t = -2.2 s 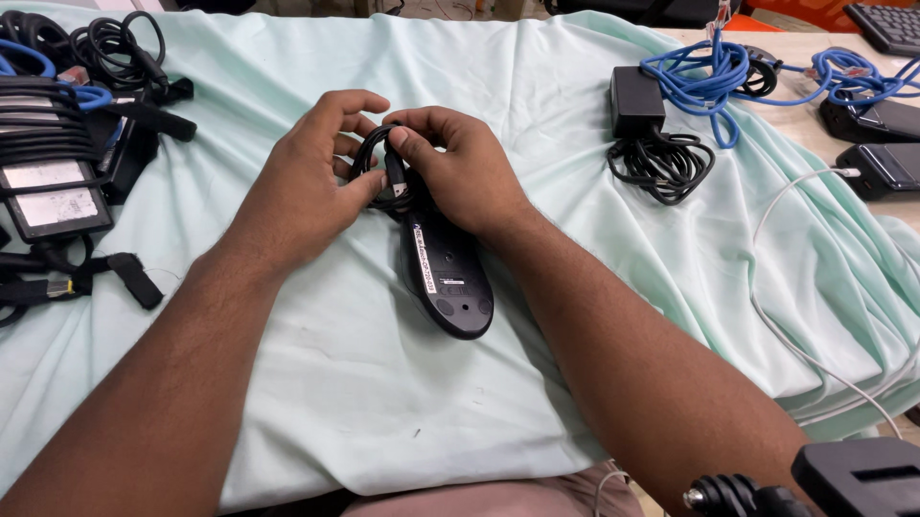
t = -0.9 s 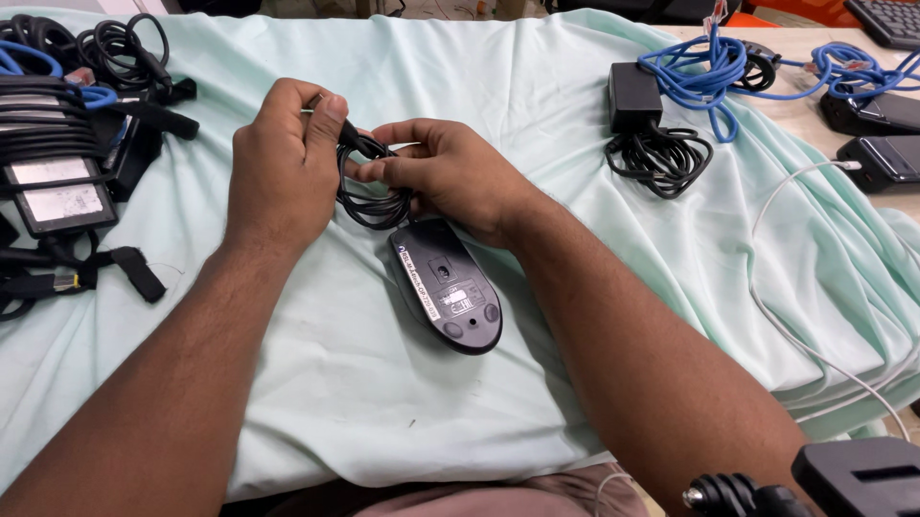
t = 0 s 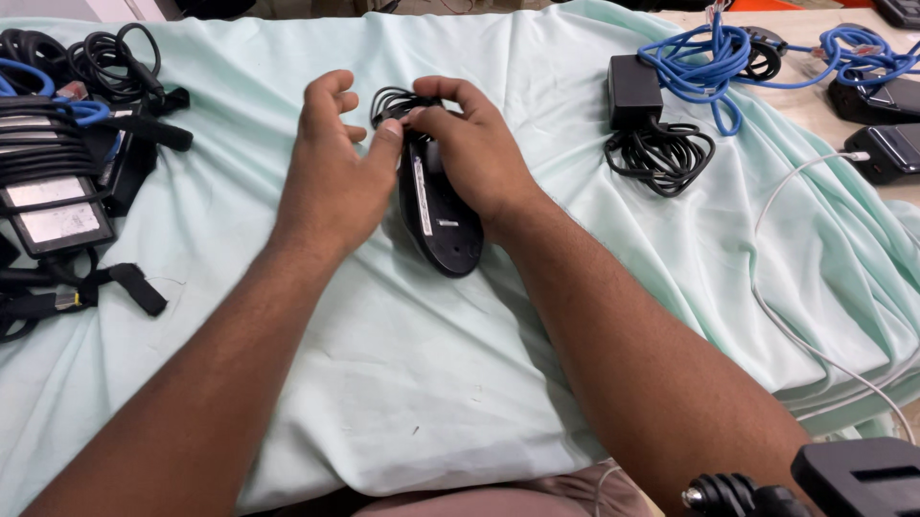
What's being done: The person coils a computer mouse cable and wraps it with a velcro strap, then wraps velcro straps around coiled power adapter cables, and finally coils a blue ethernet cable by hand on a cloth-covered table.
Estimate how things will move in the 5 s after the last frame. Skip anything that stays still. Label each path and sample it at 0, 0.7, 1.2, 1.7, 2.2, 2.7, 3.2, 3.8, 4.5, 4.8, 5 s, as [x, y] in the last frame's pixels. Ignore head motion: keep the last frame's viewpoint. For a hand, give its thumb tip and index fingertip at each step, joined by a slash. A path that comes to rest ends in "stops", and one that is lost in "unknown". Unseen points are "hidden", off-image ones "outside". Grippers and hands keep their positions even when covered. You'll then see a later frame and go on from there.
black wired computer mouse: [440, 211] [539, 50] [602, 51] [588, 109] stops
black power adapter with orange sticker: [46, 175] [46, 175] [46, 175] [46, 175] [46, 175] [24, 105] [58, 139] [313, 108] [409, 122] [400, 113] [394, 115]
left hand: [391, 124]/[339, 78] [506, 118]/[471, 42] [569, 103]/[539, 80] [566, 158]/[558, 142] [355, 147]/[332, 119] [86, 162]/[7, 128] [76, 174]/outside [278, 106]/[259, 91] [379, 168]/[377, 153] [381, 161]/[366, 144] [375, 148]/[361, 128]
right hand: [418, 114]/[415, 88] [537, 91]/[584, 47] [589, 90]/[610, 66] [558, 90]/[571, 71] [287, 73]/[300, 53] outside/[64, 79] outside/[59, 78] [323, 41]/[272, 96] [401, 92]/[389, 120] [379, 128]/[398, 89] [371, 131]/[394, 107]

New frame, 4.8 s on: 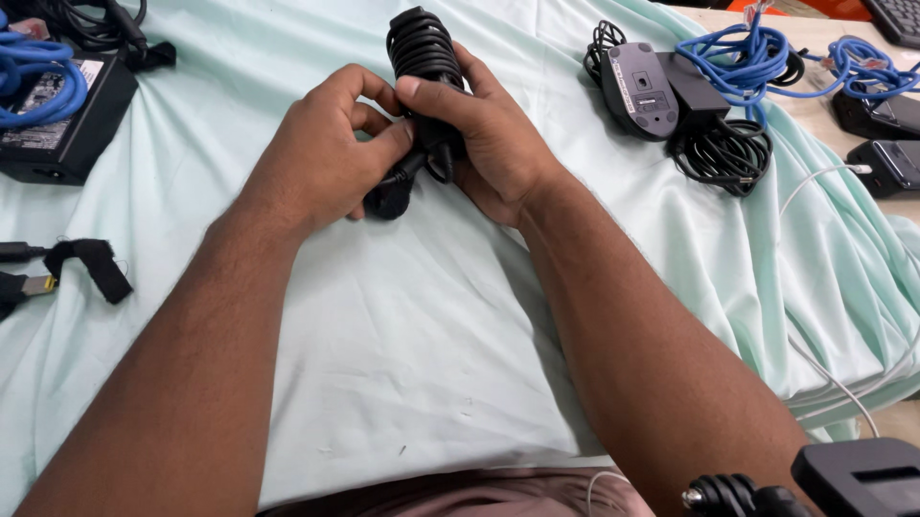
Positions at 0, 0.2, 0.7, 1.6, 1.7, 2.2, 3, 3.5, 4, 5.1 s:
black power adapter with orange sticker: [428, 79] [422, 82] [431, 66] [409, 79] [407, 80] [419, 61] [420, 74] [458, 63] [439, 65] [461, 47]
left hand: [407, 131]/[389, 111] [401, 116]/[386, 93] [406, 120]/[394, 108] [392, 113]/[394, 127] [388, 112]/[393, 126] [390, 97]/[376, 81] [419, 116]/[375, 76] [373, 66]/[365, 95] [409, 121]/[385, 62] [406, 100]/[393, 52]
right hand: [413, 92]/[429, 52] [402, 95]/[421, 72] [419, 72]/[426, 53] [427, 88]/[412, 77] [425, 91]/[411, 75] [448, 64]/[409, 74] [431, 75]/[421, 72] [447, 58]/[441, 65] [458, 66]/[418, 79] [474, 28]/[455, 32]

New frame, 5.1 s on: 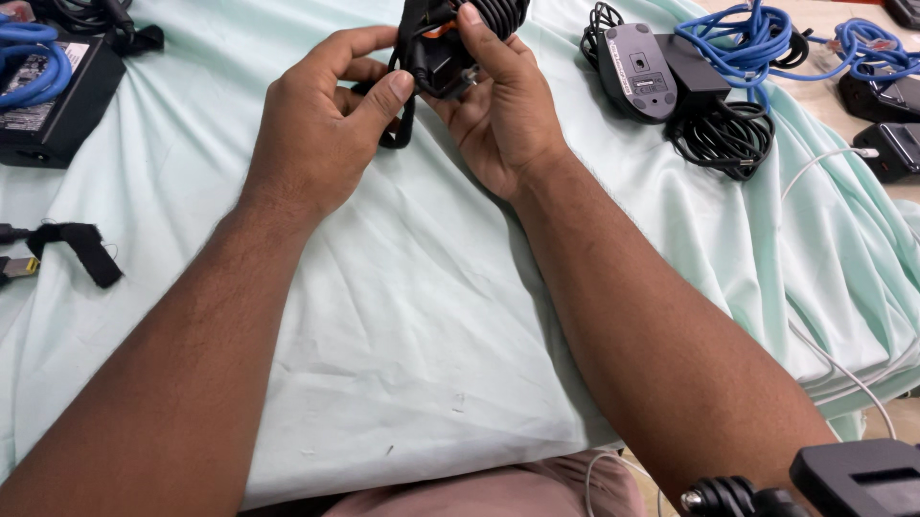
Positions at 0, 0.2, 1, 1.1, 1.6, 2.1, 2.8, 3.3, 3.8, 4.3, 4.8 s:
black power adapter with orange sticker: [460, 32] [461, 29] [442, 53] [434, 56] [424, 74] [421, 85] [441, 68] [416, 81] [410, 81] [477, 90] [392, 135]
left hand: [405, 87]/[391, 38] [394, 78]/[395, 42] [371, 74]/[346, 68] [357, 69]/[334, 62] [349, 74]/[334, 63] [344, 35]/[353, 17] [334, 101]/[353, 68] [414, 140]/[402, 114] [242, 39]/outside [394, 134]/[414, 106] [331, 44]/outside
right hand: [473, 12]/[453, 18] [462, 21]/[477, 24] [438, 33]/[431, 29] [424, 40]/[418, 40] [417, 70]/[454, 41] [405, 59]/[437, 52] [432, 36]/[462, 37] [466, 4]/[406, 65] [421, 49]/[431, 53] [531, 2]/[450, 45] [400, 144]/[363, 77]

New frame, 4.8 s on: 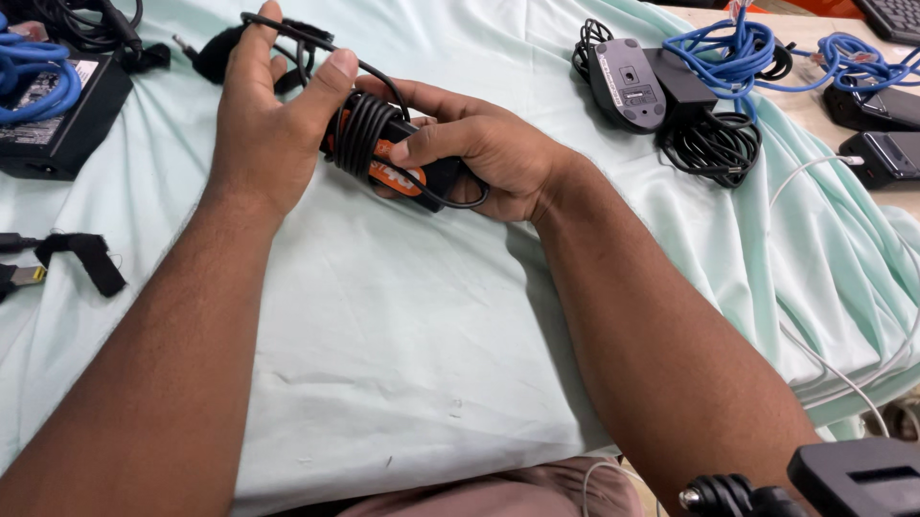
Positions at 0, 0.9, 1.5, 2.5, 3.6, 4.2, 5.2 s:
black power adapter with orange sticker: [388, 146] [385, 142] [400, 63] [401, 104] [399, 121] [409, 110] [399, 139]
left hand: [327, 59]/[271, 14] [401, 118]/[382, 114] [390, 105]/[368, 136] [329, 60]/[322, 140] [346, 131]/[343, 85] [387, 160]/[343, 109] [348, 93]/[369, 106]
right hand: [395, 156]/[359, 90] [398, 108]/[415, 89] [417, 57]/[410, 34] [410, 97]/[412, 73] [401, 113]/[396, 88] [436, 90]/[418, 74] [407, 121]/[406, 108]

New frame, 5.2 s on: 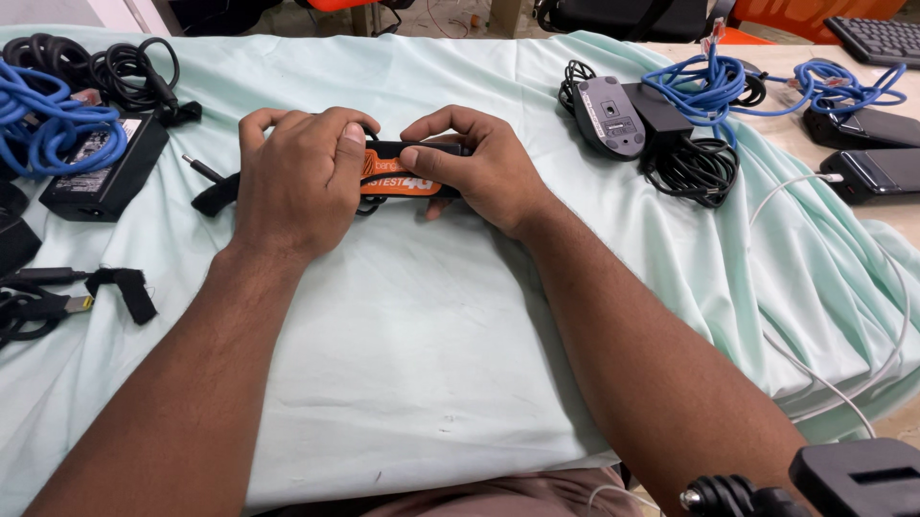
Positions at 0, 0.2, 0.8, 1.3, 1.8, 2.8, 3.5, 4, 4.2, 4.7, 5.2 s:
black power adapter with orange sticker: [398, 169] [397, 180] [428, 132] [435, 121] [433, 115] [406, 116] [403, 147] [471, 79] [495, 87] [426, 90] [388, 124]
left hand: [351, 130]/[370, 141] [338, 137]/[364, 154] [379, 189]/[359, 189] [407, 196]/[400, 179] [270, 106]/[270, 141] [318, 161]/[315, 125] [344, 127]/[318, 100] [431, 175]/[420, 151] [439, 188]/[430, 200] [385, 199]/[391, 194] [362, 159]/[358, 162]
right hand: [405, 153]/[405, 141] [400, 166]/[400, 152] [447, 116]/[445, 103] [447, 113]/[444, 85] [458, 103]/[439, 86] [445, 141]/[440, 105] [453, 144]/[462, 179] [467, 132]/[442, 87] [499, 85]/[486, 53] [462, 71]/[386, 129] [376, 180]/[360, 240]

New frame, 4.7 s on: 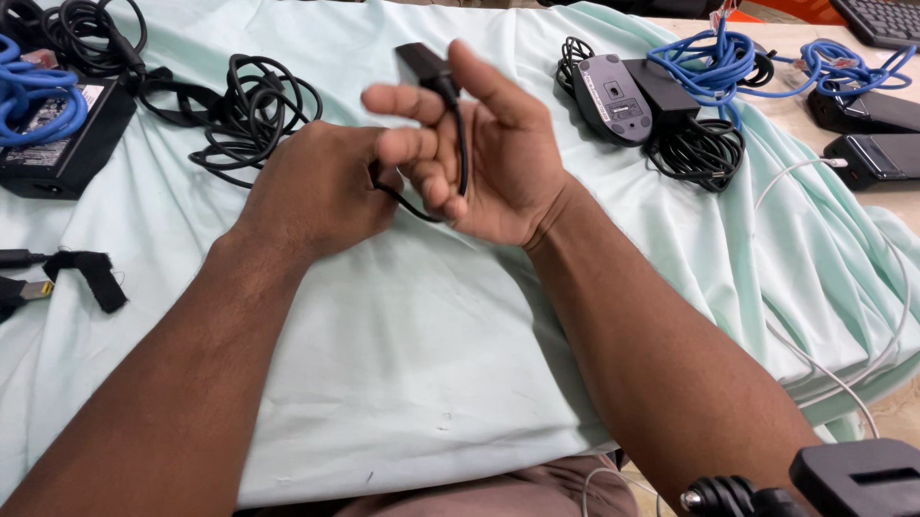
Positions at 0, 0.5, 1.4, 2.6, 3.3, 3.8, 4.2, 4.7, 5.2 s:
black power adapter with orange sticker: [427, 68] [385, 104] [491, 74] [484, 95] [437, 66] [367, 102] [418, 76] [498, 83] [365, 113]
left hand: [382, 184]/[389, 179] [358, 142]/[354, 145] [388, 93]/[401, 152] [456, 202]/[437, 221] [385, 223]/[392, 205] [319, 179]/[323, 157] [347, 146]/[356, 173] [453, 260]/[441, 285] [363, 187]/[337, 188]
right hand: [466, 47]/[384, 108] [373, 164]/[355, 227] [441, 85]/[412, 86] [433, 80]/[395, 54] [454, 58]/[379, 63] [352, 203]/[340, 237] [374, 152]/[364, 202] [459, 61]/[409, 48] [364, 127]/[380, 184]

